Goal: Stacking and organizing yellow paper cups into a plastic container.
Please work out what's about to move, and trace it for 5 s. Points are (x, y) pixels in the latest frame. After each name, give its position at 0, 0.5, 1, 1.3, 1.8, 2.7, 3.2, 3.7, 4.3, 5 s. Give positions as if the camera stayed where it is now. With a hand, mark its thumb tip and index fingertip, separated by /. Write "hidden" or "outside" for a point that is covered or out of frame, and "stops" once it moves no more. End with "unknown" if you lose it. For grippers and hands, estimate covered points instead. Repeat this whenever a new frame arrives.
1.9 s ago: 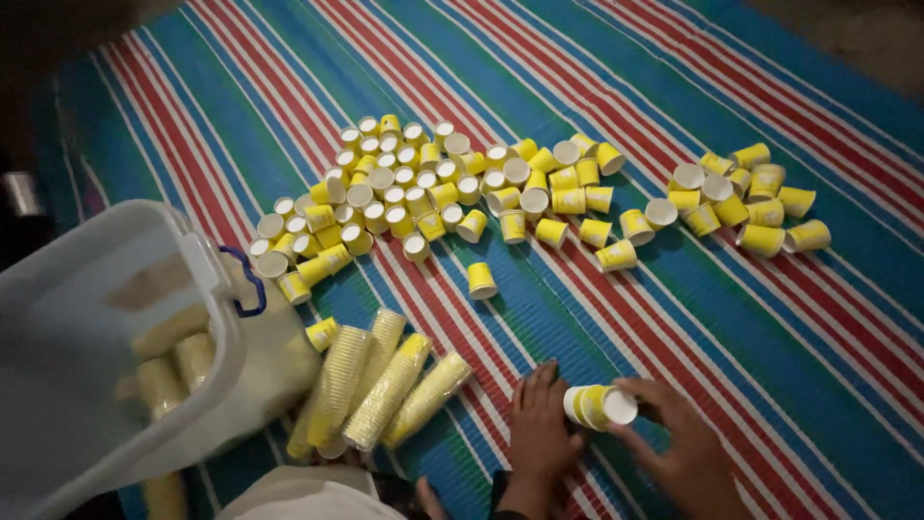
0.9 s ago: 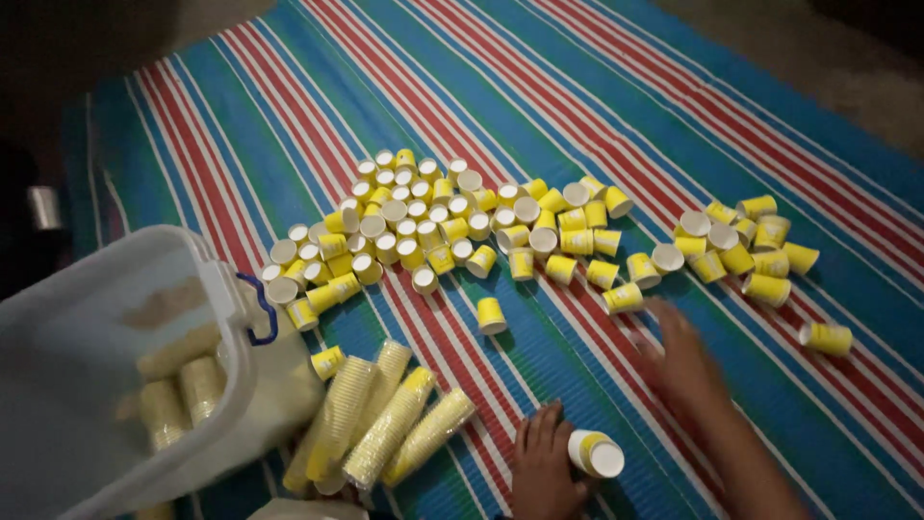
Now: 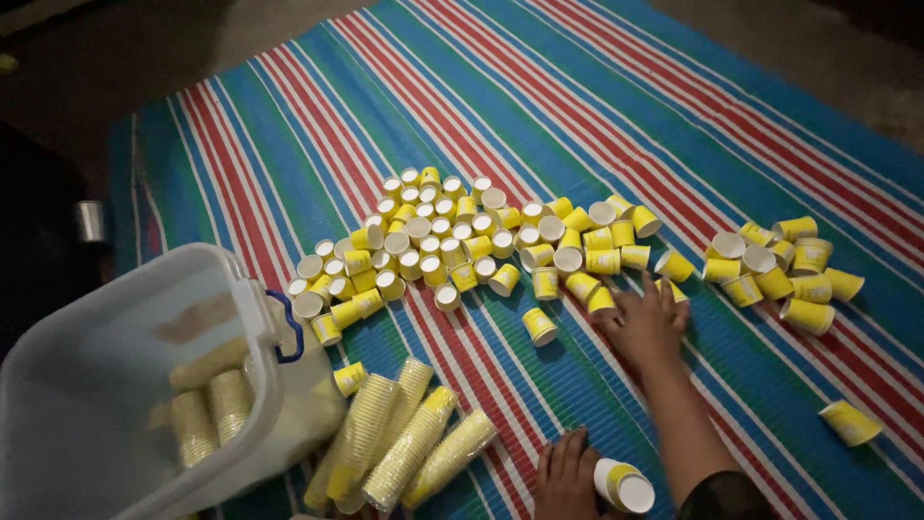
tall stack of yellow paper cups: (619, 484) (619, 484) (619, 484) (619, 484) (619, 484) (619, 484) (619, 484) (623, 491) (618, 513) (603, 478)
yellow paper cup: (641, 359) (634, 385) (663, 456) (635, 475) (633, 482) hidden hidden hidden hidden hidden
yellow paper cup: (850, 422) (850, 422) (850, 422) (850, 422) (850, 422) (865, 413) (666, 478) (649, 510) hidden hidden
yellow paper cup: (601, 302) (558, 413) stops
left hand: (612, 482)/(590, 451) (618, 497)/(592, 449) (615, 496)/(589, 445) (617, 499)/(594, 443) (608, 498)/(593, 443) (611, 486)/(591, 438) (618, 489)/(594, 439) (618, 503)/(603, 453) (619, 470)/(616, 423) (578, 431)/(598, 411)
right hand: (599, 319)/(613, 290) (646, 389)/(651, 368) (689, 485)/(677, 426) (654, 516)/(625, 467) outside/(620, 491) (854, 420)/(883, 417) (675, 473)/(690, 435) (648, 482)/(671, 428) (655, 459)/(667, 420) outside

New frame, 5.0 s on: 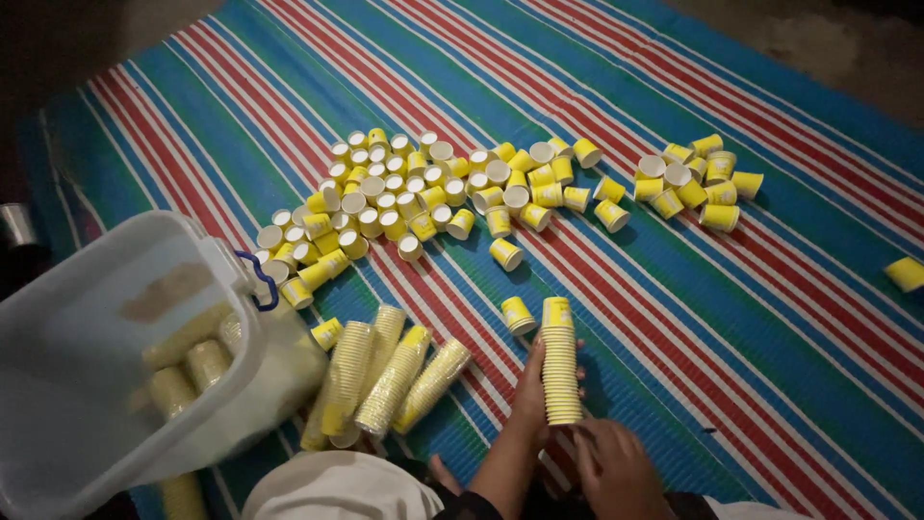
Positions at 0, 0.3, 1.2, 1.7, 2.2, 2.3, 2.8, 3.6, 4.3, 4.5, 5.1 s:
right hand: (579, 446)/(582, 422) (577, 443)/(581, 422) (574, 440)/(580, 416) (572, 441)/(585, 412) (575, 443)/(579, 407) (576, 443)/(580, 408) (577, 442)/(584, 409) (578, 445)/(582, 404) (575, 440)/(581, 395) stops

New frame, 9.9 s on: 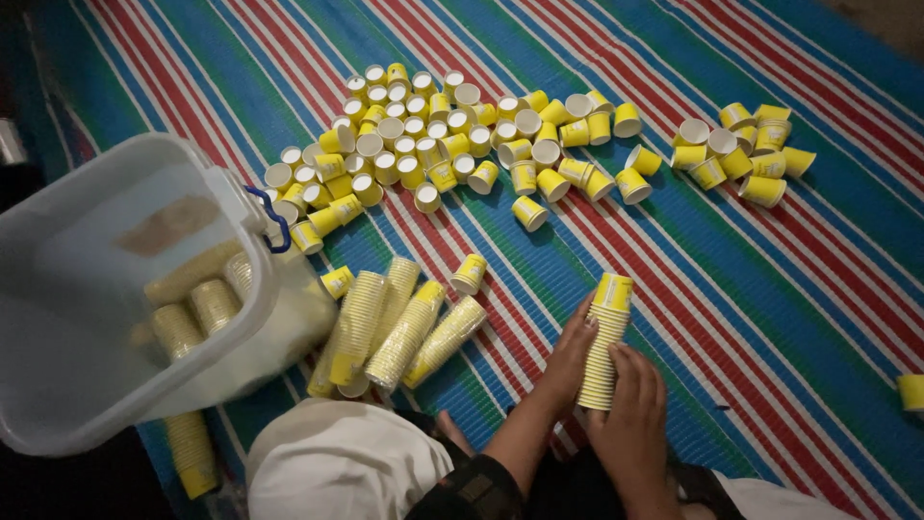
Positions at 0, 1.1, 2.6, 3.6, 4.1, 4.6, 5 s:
tall stack of yellow paper cups: (605, 341) (609, 346) (614, 349) (617, 351) (620, 353) (619, 356) (616, 348)
left hand: (591, 319)/(597, 290) (599, 322)/(605, 294) (605, 326)/(612, 297) (611, 329)/(618, 298) (616, 331)/(620, 301) (619, 336)/(623, 305) (614, 337)/(606, 306)
right hand: (591, 395)/(615, 348) (587, 398)/(621, 344) (594, 385)/(631, 344) (583, 394)/(636, 342) (583, 395)/(643, 339) (580, 399)/(643, 337) (588, 397)/(642, 326)

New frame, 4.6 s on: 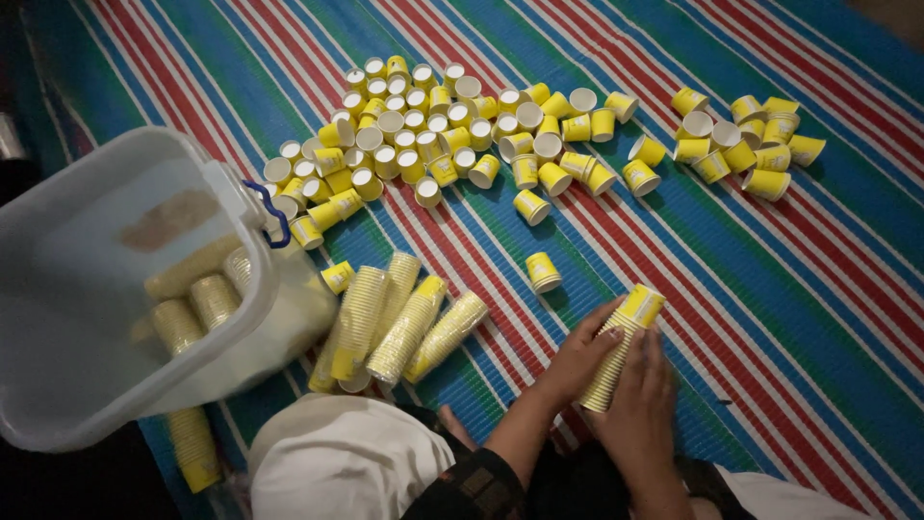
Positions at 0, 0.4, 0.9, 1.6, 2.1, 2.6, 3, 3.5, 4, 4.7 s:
tall stack of yellow paper cups: (621, 348) (617, 340) (622, 372) (575, 385) (579, 395) (587, 407) (604, 446) (596, 481) (611, 481) (589, 477)
clear plastic sleeve: hidden hidden (245, 512) (251, 486) (253, 474) (374, 351) (508, 351) (520, 358) (520, 360) (512, 356)
left hand: (620, 327)/(625, 298) (616, 329)/(607, 298) (606, 353)/(613, 335) (244, 459)/(230, 451) (279, 501)/(277, 499) (370, 374)/(374, 350) (497, 364)/(473, 322) (512, 381)/(483, 329) (526, 388)/(500, 339) (532, 378)/(497, 345)
right hand: (581, 391)/(644, 329) (590, 389)/(644, 318) (610, 366)/(645, 327) (570, 371)/(583, 336) (568, 380)/(585, 341) (582, 396)/(589, 357) (609, 434)/(598, 390) (605, 462)/(582, 413) (619, 470)/(594, 412) (594, 470)/(573, 411)

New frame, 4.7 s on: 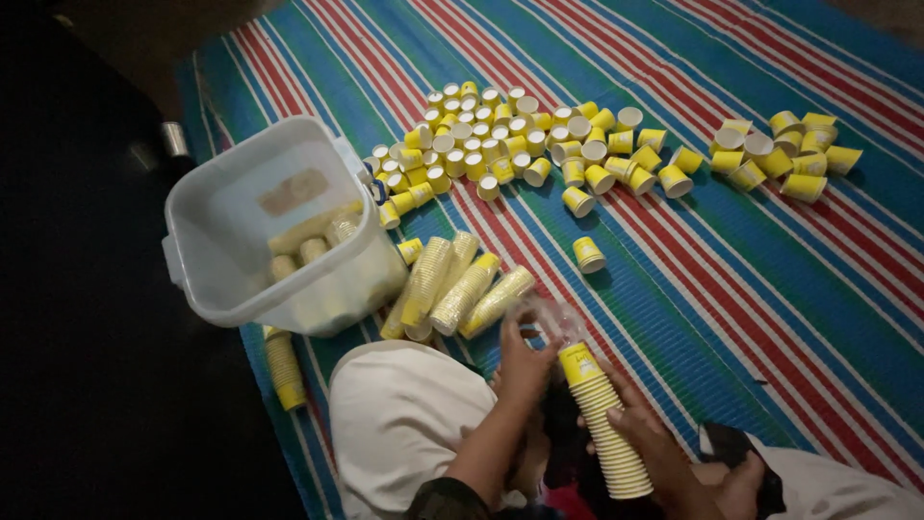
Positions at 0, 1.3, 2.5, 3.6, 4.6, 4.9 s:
tall stack of yellow paper cups: (605, 420) (621, 410) (631, 399) (619, 402) (621, 411) (625, 403)
clear plastic sleeve: (546, 321) (612, 332) (624, 303) (659, 337) (631, 338) (610, 298)
left hand: (562, 340)/(532, 311) (577, 345)/(575, 335) (590, 361)/(576, 316) (562, 352)/(564, 317) (583, 354)/(589, 325) (599, 374)/(614, 342)
right hand: (608, 409)/(596, 367) (634, 397)/(618, 358) (646, 392)/(626, 355) (625, 394)/(620, 359) (626, 397)/(609, 365) (633, 385)/(624, 359)

